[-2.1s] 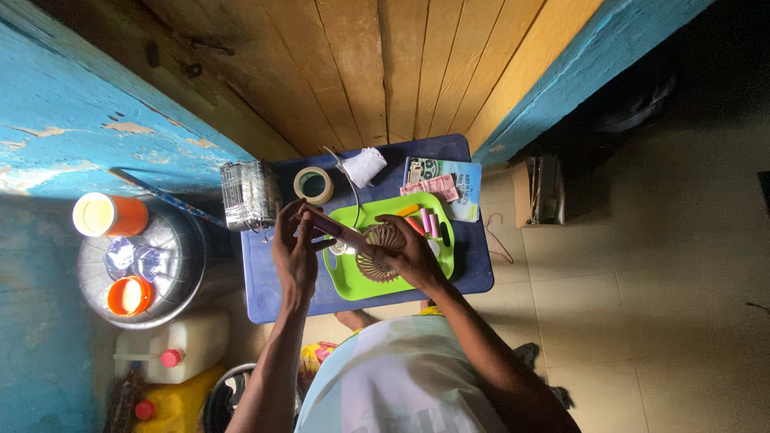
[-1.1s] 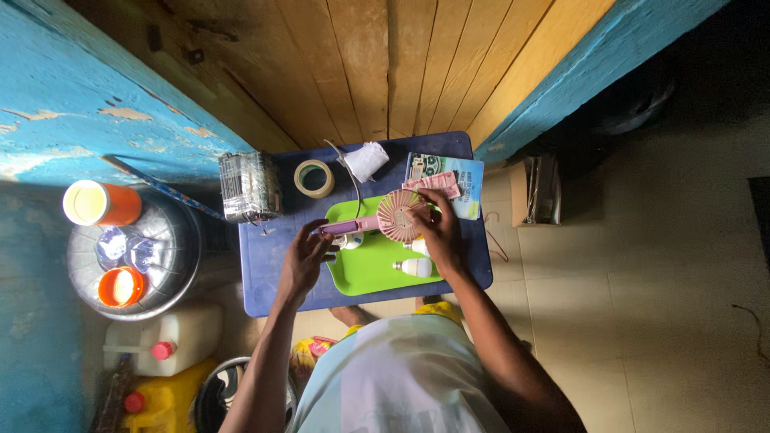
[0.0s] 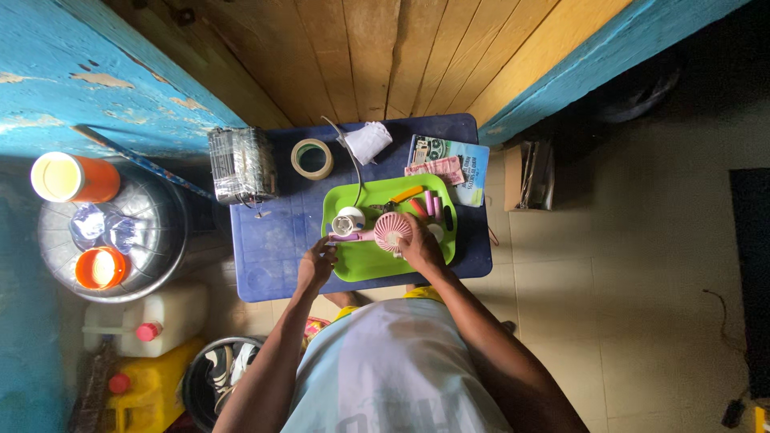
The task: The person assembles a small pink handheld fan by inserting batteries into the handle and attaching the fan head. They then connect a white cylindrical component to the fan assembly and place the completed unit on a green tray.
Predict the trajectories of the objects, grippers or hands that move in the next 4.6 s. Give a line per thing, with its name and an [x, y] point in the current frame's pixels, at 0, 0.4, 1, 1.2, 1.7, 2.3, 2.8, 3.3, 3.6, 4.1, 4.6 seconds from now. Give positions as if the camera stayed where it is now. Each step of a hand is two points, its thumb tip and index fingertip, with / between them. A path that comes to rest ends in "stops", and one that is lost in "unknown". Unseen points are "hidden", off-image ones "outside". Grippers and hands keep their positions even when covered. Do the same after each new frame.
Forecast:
purple cylindrical battery: [344, 237] [341, 240] [341, 243] [342, 242] [343, 240] [340, 240] [340, 242] [343, 240] [331, 239] [345, 265] [352, 262]
left hand: [332, 249]/[331, 238] [331, 248]/[329, 240] [329, 253]/[326, 245] [330, 255]/[328, 246] [331, 252]/[327, 244] [329, 241]/[320, 240] [326, 241]/[321, 244] [335, 244]/[327, 247] [314, 242]/[318, 244] [329, 264]/[333, 266] [326, 272]/[324, 268]
right hand: [400, 240]/[407, 213] [399, 243]/[398, 218] [398, 240]/[396, 216] [400, 235]/[400, 216] [397, 238]/[398, 216] [390, 249]/[394, 219] [385, 258]/[386, 220] [385, 256]/[392, 221] [386, 255]/[391, 220] [387, 257]/[391, 221] [399, 223]/[405, 206]

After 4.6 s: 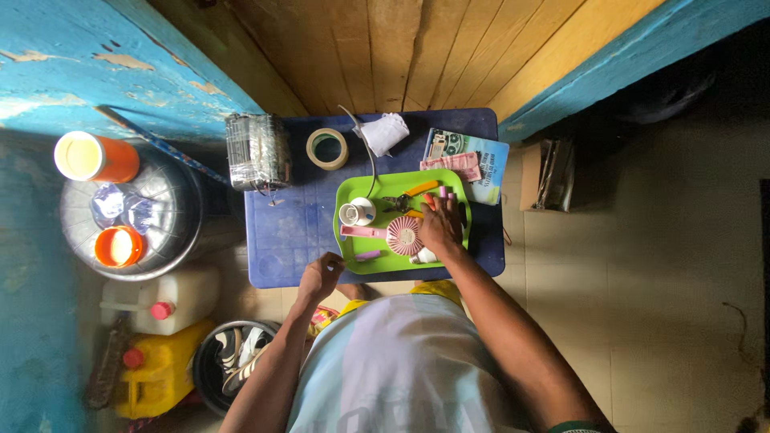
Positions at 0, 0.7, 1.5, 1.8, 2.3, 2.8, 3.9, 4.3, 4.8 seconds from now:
red-orange cylindrical battery: [427, 208] [414, 210] [367, 220] [373, 226] [355, 238] [357, 234] stops
left hand: [342, 265]/[340, 261] [353, 256]/[353, 251] [367, 239]/[363, 217] [370, 239]/[368, 228] [344, 239]/[345, 234] [349, 232]/[342, 227] [358, 248]/[360, 242] [371, 264]/[370, 252] [350, 240]/[343, 227]
right hand: [419, 220]/[426, 204] [421, 225]/[410, 218] [388, 245]/[373, 226] [383, 247]/[377, 231] [407, 251]/[404, 226] [414, 253]/[410, 225] [406, 255]/[411, 226] [410, 255]/[412, 226] [414, 255]/[411, 228]

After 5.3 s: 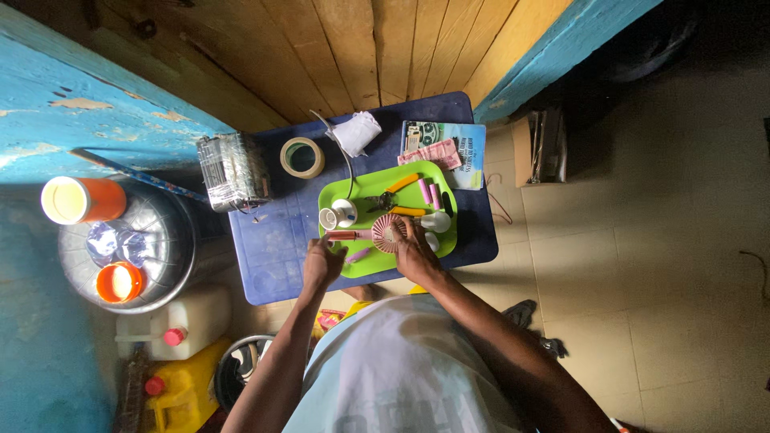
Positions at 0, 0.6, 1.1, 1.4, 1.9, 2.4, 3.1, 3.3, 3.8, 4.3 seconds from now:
pink handheld fan: [373, 235] [371, 235] [370, 235] [370, 234] [361, 231] [358, 229] [397, 204] [412, 198] [353, 228] [326, 250]
red-orange cylindrical battery: [342, 236] [339, 237] [338, 236] [337, 237] hidden hidden [345, 250] [350, 252] [348, 246] [344, 239]
left hand: [345, 250]/[331, 236] [331, 240]/[315, 234] [329, 245]/[323, 237] [327, 239]/[320, 237] [313, 232]/[324, 219] [307, 239]/[320, 226] [343, 247]/[343, 245] [345, 248]/[345, 248] [341, 220]/[345, 207] [323, 235]/[324, 225]
right hand: [397, 249]/[392, 222] [395, 249]/[390, 222] [393, 250]/[392, 219] [393, 245]/[393, 215] [384, 239]/[391, 217] [380, 238]/[385, 211] [410, 219]/[424, 194] [425, 216]/[440, 196] [378, 242]/[378, 231] [407, 189]/[408, 167]

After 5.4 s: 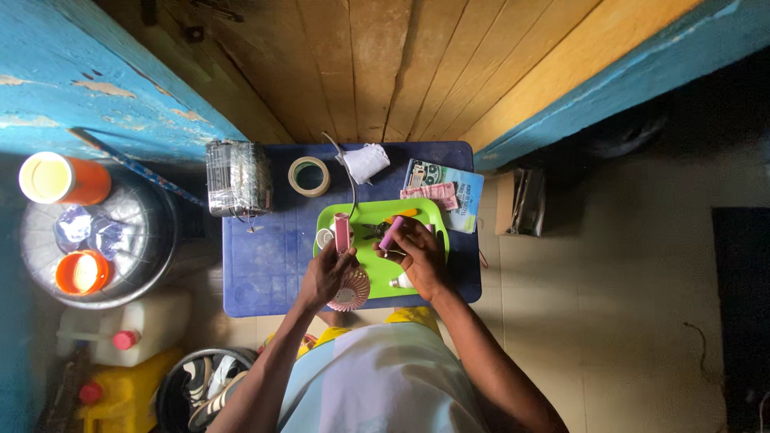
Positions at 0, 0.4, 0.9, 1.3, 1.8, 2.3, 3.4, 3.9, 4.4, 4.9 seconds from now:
pink handheld fan: [346, 267] [342, 267] [345, 272] [349, 274] [353, 275] [350, 273] [301, 287] [291, 290] [303, 291] [334, 287]
pink cylindrical battery: [391, 233] [376, 236] [353, 243] [355, 246] [361, 242] [354, 239] [331, 279] [339, 272] [345, 267] [353, 270]
pink cylindrical battery: [432, 231] [432, 231] [432, 231] [432, 231] [432, 231] [432, 231] [432, 231] [432, 231] [432, 231] [411, 232]
left hand: [352, 250]/[349, 248] [351, 250]/[349, 247] [359, 260]/[351, 251] [362, 260]/[356, 250] [362, 252]/[358, 238] [357, 248]/[352, 240] [291, 254]/[306, 262] [278, 260]/[294, 271] [288, 263]/[304, 273] [319, 260]/[334, 265]
right hand: [398, 233]/[392, 221] [377, 245]/[377, 228] [362, 248]/[359, 228] [366, 239]/[364, 228] [368, 235]/[370, 230] [365, 230]/[363, 219] [343, 270]/[349, 266] [341, 283]/[337, 272] [361, 271]/[354, 264] [425, 228]/[427, 210]

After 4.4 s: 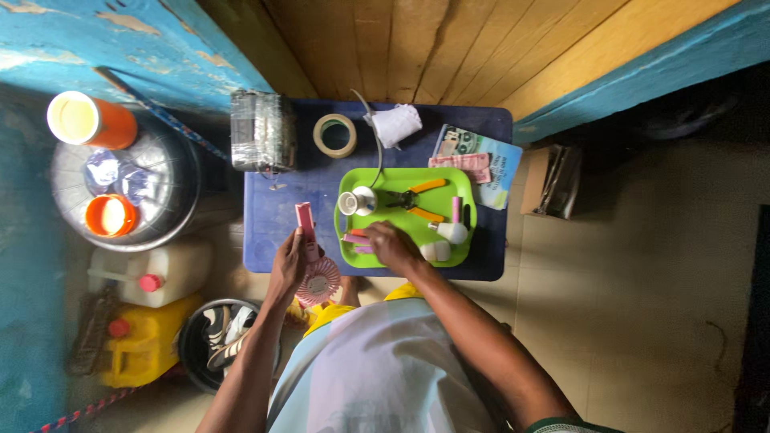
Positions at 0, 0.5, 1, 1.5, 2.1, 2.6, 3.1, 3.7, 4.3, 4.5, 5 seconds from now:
pink handheld fan: [313, 259] [344, 258] [353, 252] [349, 249] [338, 248] [346, 257] [364, 256] [377, 245] [378, 243] [375, 244] [365, 246]
pink cylindrical battery: [356, 239] [371, 247] stops
pink cylindrical battery: [457, 209] [429, 209] [399, 208] [386, 208] [337, 217] [354, 218] [374, 223] [385, 215] [388, 212] [386, 213] [378, 218]
left hand: [299, 230]/[315, 241] [330, 229]/[345, 236] [340, 224]/[356, 226] [336, 219]/[354, 225] [324, 218]/[344, 217] [346, 225]/[360, 230] [375, 234]/[376, 224] [387, 227]/[385, 222] [386, 222]/[383, 224] [384, 225]/[379, 224] [377, 229]/[372, 225]
right hand: [373, 244]/[367, 237] [444, 206]/[448, 187] [396, 215]/[400, 194] [400, 206]/[398, 192] [343, 228]/[352, 214] [355, 220]/[364, 209] [384, 220]/[382, 212] [391, 209]/[395, 199] [392, 201]/[395, 195] [391, 203]/[393, 197] [378, 206]/[386, 201]

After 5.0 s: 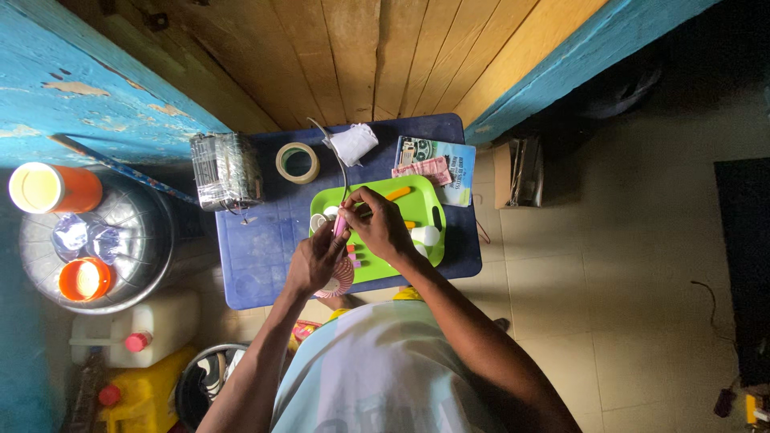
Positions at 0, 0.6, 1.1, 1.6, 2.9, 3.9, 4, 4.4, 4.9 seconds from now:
pink cylindrical battery: [340, 223] [336, 220] [340, 212] [345, 208] [346, 206] [344, 208] [346, 209] [345, 212] hidden
left hand: [345, 235]/[341, 233] [346, 234]/[335, 233] [345, 230]/[338, 216] [353, 231]/[338, 207] [347, 230]/[340, 205] [348, 225]/[342, 207] [349, 225]/[345, 210] [350, 229]/[346, 212] [348, 226]/[339, 201]
right hand: [341, 212]/[348, 207] [346, 220]/[343, 202] [344, 209]/[355, 204] [348, 201]/[356, 201] [357, 199]/[361, 189] [348, 201]/[353, 192] [351, 202]/[360, 185] [352, 205]/[361, 196] [360, 196]/[359, 188]

